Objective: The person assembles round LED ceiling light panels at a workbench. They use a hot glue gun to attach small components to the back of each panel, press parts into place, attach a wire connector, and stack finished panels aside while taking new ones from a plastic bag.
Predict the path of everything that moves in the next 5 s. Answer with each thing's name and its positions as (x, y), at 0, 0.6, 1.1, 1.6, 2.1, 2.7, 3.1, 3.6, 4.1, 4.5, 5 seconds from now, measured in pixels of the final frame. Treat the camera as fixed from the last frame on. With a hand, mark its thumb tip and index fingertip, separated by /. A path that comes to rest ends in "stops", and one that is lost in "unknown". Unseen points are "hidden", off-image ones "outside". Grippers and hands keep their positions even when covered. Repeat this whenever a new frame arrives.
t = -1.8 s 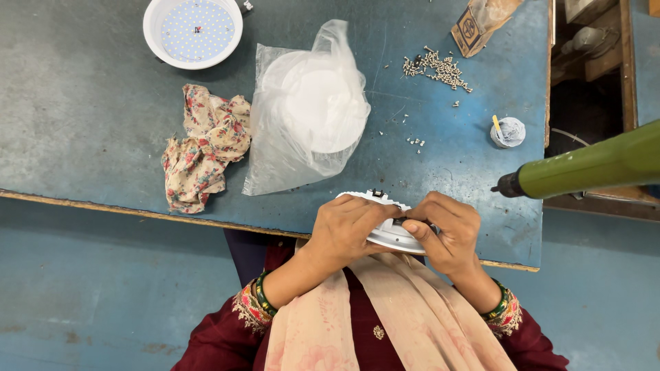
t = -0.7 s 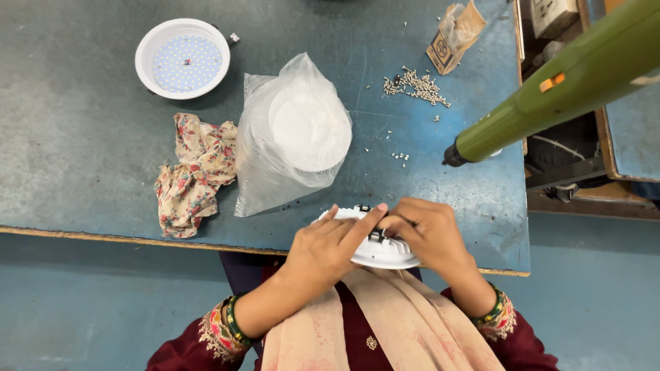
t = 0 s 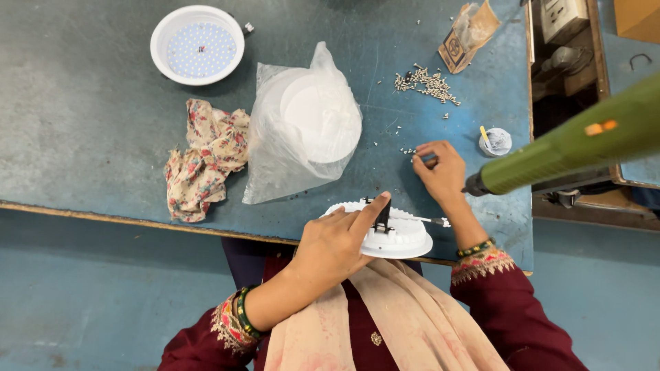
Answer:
white round LED light with cover: (382, 232) (387, 226) (395, 223) (398, 219) (398, 219) (401, 217) (404, 218) (401, 218) (404, 218) (409, 211) (372, 197)
green electric screwdriver: (572, 144) (572, 144) (572, 144) (572, 144) (572, 144) (572, 144) (560, 233) (543, 229) (535, 236) (541, 249) (583, 173)
left hand: (383, 248)/(383, 192) (391, 242)/(389, 184) (399, 234)/(402, 176) (403, 234)/(408, 174) (395, 229)/(405, 173) (393, 232)/(401, 168) (396, 234)/(405, 170) (398, 233)/(406, 170) (401, 231)/(412, 171) (411, 226)/(413, 165) (366, 213)/(352, 186)
right hand: (415, 157)/(420, 156) (431, 205)/(424, 201) (418, 232)/(412, 231) (418, 233)/(411, 228) (410, 230)/(420, 220) (584, 211)/(600, 157) outside/(632, 221) outside/(625, 202) outside/(586, 222) outside/(593, 208) (490, 185)/(513, 154)

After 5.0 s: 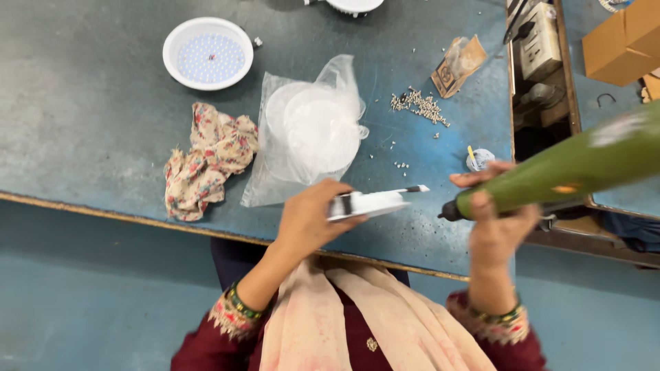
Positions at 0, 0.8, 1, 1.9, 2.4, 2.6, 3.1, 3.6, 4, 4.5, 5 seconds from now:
white round LED light with cover: (366, 204) (357, 213) (363, 215) (364, 230) (365, 240) (365, 236) stops
green electric screwdriver: (557, 173) (515, 38) stops
left hand: (360, 219)/(348, 193) (325, 231)/(310, 190) (370, 234)/(379, 195) (367, 251)/(375, 199) (362, 251)/(376, 204) (359, 251)/(375, 204) (362, 251)/(376, 201) (369, 250)/(386, 198) (371, 244)/(390, 192) (379, 247)/(389, 193) (378, 253)/(384, 195)
right hand: (476, 194)/(497, 168) (378, 232)/(388, 203) (371, 234)/(370, 197) (388, 218)/(389, 220) (388, 221)/(382, 224) (417, 183)/(411, 182) (405, 180)/(407, 175) (408, 251)/(407, 249) (393, 244)/(391, 241) (400, 236)/(398, 234) (389, 249)/(387, 245)

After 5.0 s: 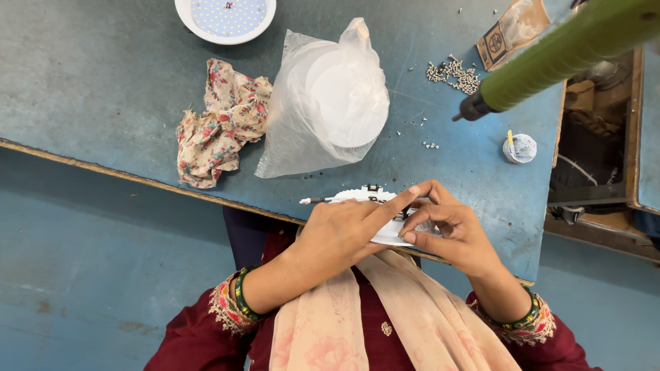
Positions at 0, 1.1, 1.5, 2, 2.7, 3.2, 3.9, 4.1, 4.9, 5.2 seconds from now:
white round LED light with cover: (384, 220) (392, 212) (393, 213) (391, 210) (389, 214) (391, 214) (391, 212) (391, 210) (337, 183) (332, 113)
green electric screwdriver: (557, 57) (557, 57) (635, 176) (573, 245) (552, 239) (547, 243) (533, 257) (531, 260) (615, 176) (631, 113)
left hand: (395, 242)/(411, 183) (391, 232)/(409, 171) (391, 232)/(408, 173) (396, 231)/(411, 170) (398, 237)/(417, 179) (396, 236)/(418, 177) (401, 239)/(427, 177) (406, 237)/(427, 174) (320, 174)/(311, 155) (291, 84)/(298, 86)
right hand: (408, 238)/(406, 233) (497, 239)/(515, 219) outside outside outside/(625, 233) outside/(632, 238) (588, 274)/(609, 241) (565, 262)/(599, 244) (647, 199)/outside (611, 213)/(652, 200)

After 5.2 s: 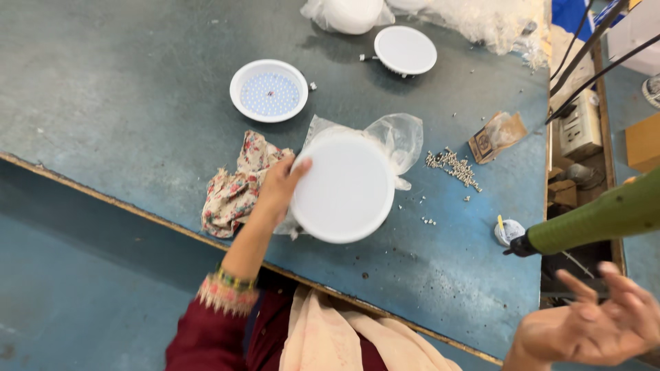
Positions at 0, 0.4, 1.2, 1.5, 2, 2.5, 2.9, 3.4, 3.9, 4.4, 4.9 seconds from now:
white round LED light with cover: (342, 187) (347, 73) (341, 61) stops
floral cloth rag: (241, 185) (241, 185) (241, 185) (252, 179) (251, 178) (356, 239) (350, 263) (341, 244) (362, 226) (384, 230) (257, 195)
left hand: (310, 159)/(315, 161) (329, 53)/(316, 65) (204, 181)/(212, 169) (248, 188)/(237, 176) (269, 182)/(265, 164) (344, 217)/(349, 209) (350, 215)/(365, 233) (325, 214)/(351, 214) (356, 226)/(364, 214) (369, 257)/(358, 217) (239, 185)/(241, 166)
right hand: (591, 305)/(626, 296) (470, 279)/(465, 268) (399, 234)/(402, 153) (338, 252)/(328, 162) (447, 210)/(370, 183) (407, 290)/(366, 216) (419, 298)/(386, 215) (456, 266)/(399, 201) (433, 292)/(379, 209) (351, 275)/(346, 251) (320, 326)/(282, 298)

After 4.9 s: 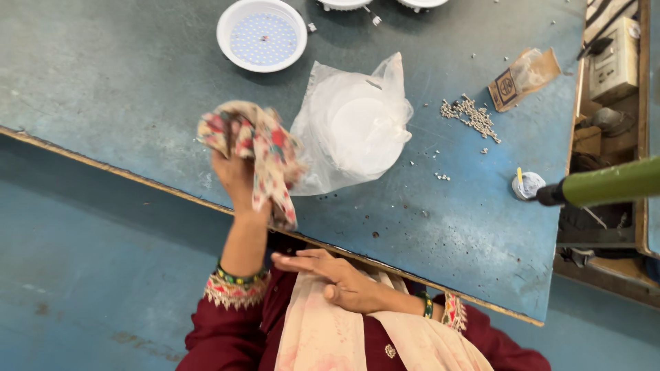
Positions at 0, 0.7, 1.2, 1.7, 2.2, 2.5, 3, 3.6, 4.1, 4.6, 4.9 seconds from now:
floral cloth rag: (256, 153) (265, 128) stops
white round housing with LED board: (262, 34) (261, 34) (270, 29) (391, 160) (398, 213) (400, 218) (402, 218) (402, 218) (403, 219) (402, 218) (398, 255)
white diffuser disc: hidden hidden hidden hidden hidden hidden hidden (344, 113) (329, 65) (279, 80) (324, 95)
left hand: (238, 143)/(238, 123) (227, 20)/(210, 28) (251, 34)/(257, 37) (348, 140)/(347, 127) (358, 240)/(352, 223) (351, 256)/(351, 248) (377, 173)/(368, 175) (346, 141)/(327, 110) (305, 88)/(292, 68) (256, 94)/(248, 86) (284, 119)/(285, 110)
right hand: (330, 283)/(292, 257) (411, 247)/(409, 233) (400, 246)/(404, 231) (432, 243)/(420, 219) (434, 221)/(427, 218) (440, 213)/(444, 202) (444, 226)/(449, 213) (440, 227)/(447, 213) (439, 226)/(446, 213) (440, 225)/(447, 213) (453, 225)/(460, 214)

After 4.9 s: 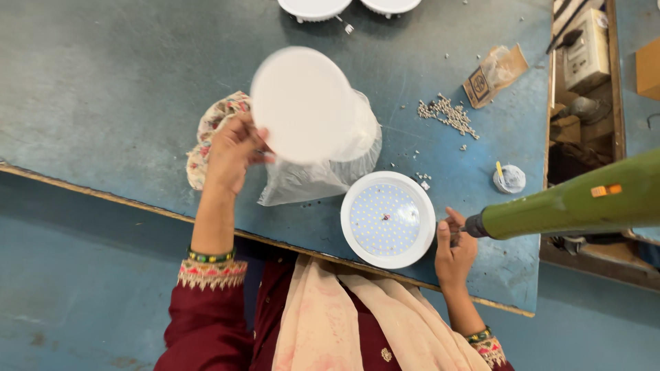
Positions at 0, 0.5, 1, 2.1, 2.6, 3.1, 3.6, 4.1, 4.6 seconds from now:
white round housing with LED board: (388, 220) (388, 220) (388, 220) (385, 253) (393, 223) (393, 222) (390, 232) (394, 220) (391, 227)
white diffuser disc: (302, 104) (377, 208) (389, 215) (393, 217) (393, 219) (394, 219) (394, 216) (397, 221) (391, 217)
left hand: (265, 131)/(265, 121) (331, 204)/(336, 192) (349, 207)/(355, 187) (362, 197)/(371, 183) stops
right hand: (440, 223)/(447, 211) (394, 248)/(431, 195) (418, 255)/(436, 195) (394, 269)/(432, 216) (394, 271)/(430, 219) (389, 270)/(425, 221) (396, 264)/(431, 214) (408, 260)/(435, 211) (392, 267)/(427, 215)

